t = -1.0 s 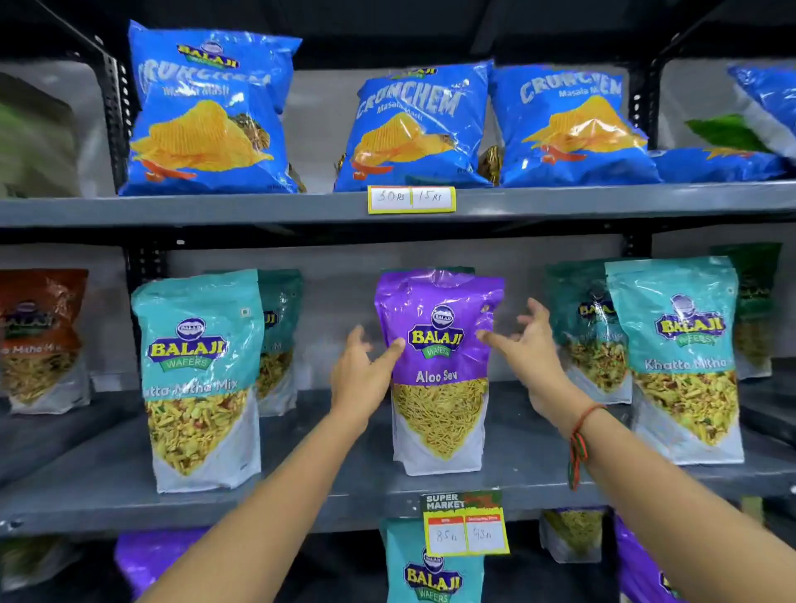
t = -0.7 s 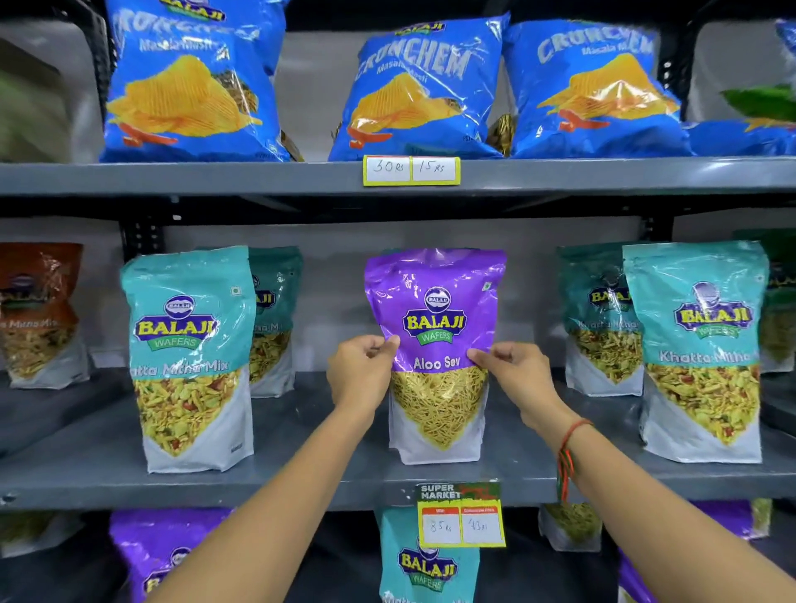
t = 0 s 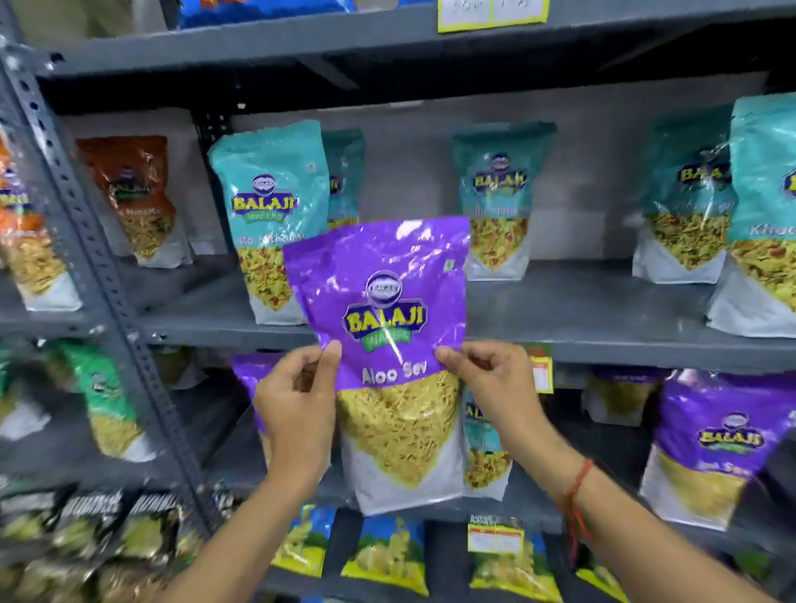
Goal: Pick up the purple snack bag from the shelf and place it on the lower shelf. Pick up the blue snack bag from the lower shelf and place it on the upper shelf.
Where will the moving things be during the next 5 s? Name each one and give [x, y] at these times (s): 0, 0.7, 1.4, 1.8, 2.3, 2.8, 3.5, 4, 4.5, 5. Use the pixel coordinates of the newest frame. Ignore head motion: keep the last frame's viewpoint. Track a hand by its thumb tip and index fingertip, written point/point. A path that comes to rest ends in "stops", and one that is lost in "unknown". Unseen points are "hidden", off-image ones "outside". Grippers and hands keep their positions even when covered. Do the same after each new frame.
purple Balaji Aloo Sev snack bag: [392, 367] [378, 405] [407, 377] stops
teal Balaji Khatta Mitha Mix snack bag: [485, 441] [485, 441] [485, 441] [479, 433] [492, 490] [487, 271] [472, 237] [471, 241] [506, 237] [512, 231]
left hand: [331, 347]/[338, 364] [347, 422]/[345, 426] [438, 426]/[429, 420] [445, 415]/[441, 422] [449, 469]/[449, 475] [421, 243]/[422, 250] [429, 204]/[429, 204] [471, 317]/[444, 285] [506, 310]/[476, 277] [458, 288]/[429, 257]
right hand: [436, 348]/[450, 368] [406, 427]/[425, 446] [501, 440]/[502, 444] [507, 431]/[521, 456] [526, 478]/[566, 509] [539, 243]/[557, 277] [517, 219]/[515, 234] [485, 329]/[486, 282] [519, 324]/[522, 282] [511, 278]/[557, 226]

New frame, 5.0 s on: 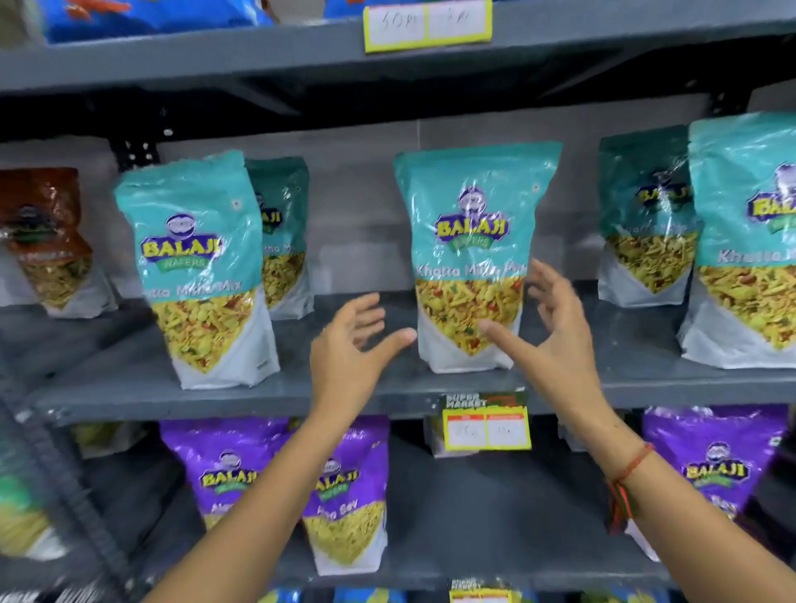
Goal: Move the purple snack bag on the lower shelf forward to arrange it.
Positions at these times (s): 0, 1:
left hand: [415, 339]/[381, 303] [337, 565]/[320, 544]
right hand: [475, 328]/[521, 264] [362, 564]/[376, 542]

